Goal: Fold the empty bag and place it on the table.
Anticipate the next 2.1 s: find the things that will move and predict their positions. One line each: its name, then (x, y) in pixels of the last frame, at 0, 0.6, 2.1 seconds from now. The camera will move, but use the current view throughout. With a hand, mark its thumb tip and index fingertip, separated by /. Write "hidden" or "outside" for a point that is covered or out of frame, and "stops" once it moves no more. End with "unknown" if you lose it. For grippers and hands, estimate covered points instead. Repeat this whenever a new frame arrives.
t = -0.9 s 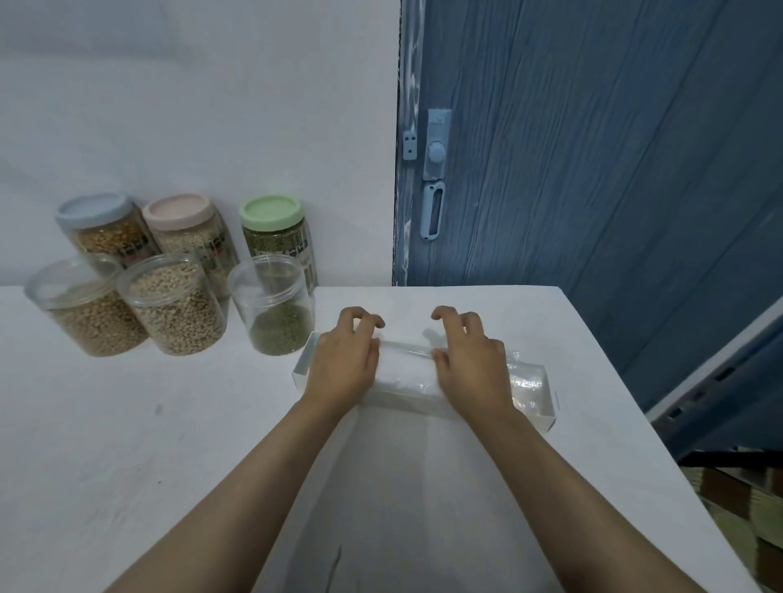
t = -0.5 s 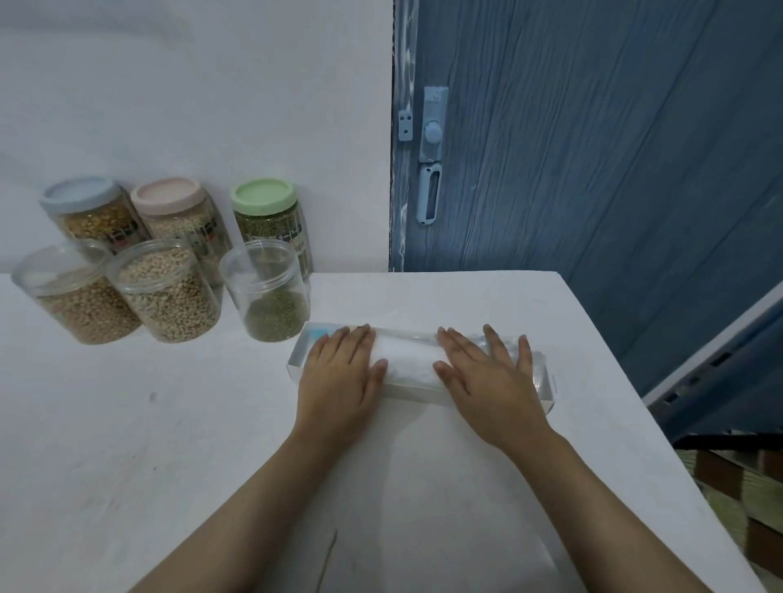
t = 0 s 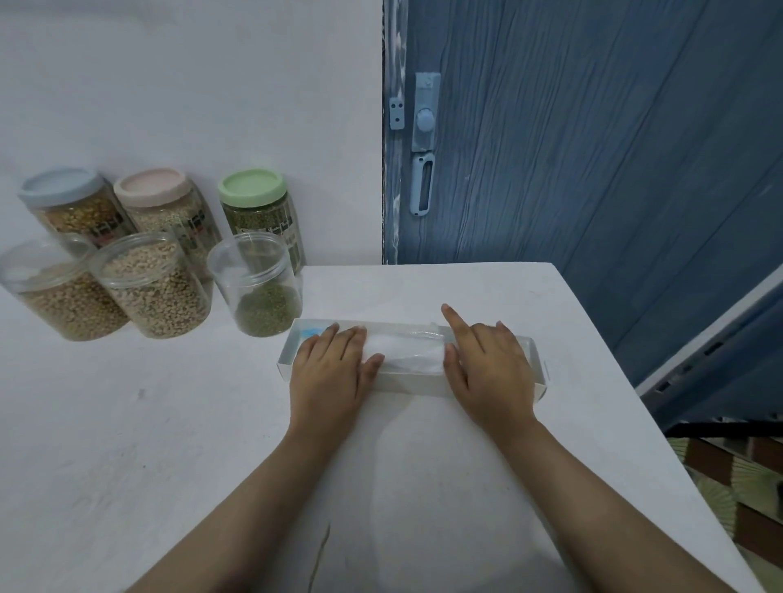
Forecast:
white box with roll of clear plastic bags: (411, 357) (410, 356) (400, 277)
left hand: (375, 345)/(356, 337) (395, 367)/(361, 333) (390, 281)/(357, 258)
right hand: (454, 340)/(453, 307) (428, 369)/(445, 323) (413, 273)/(423, 233)

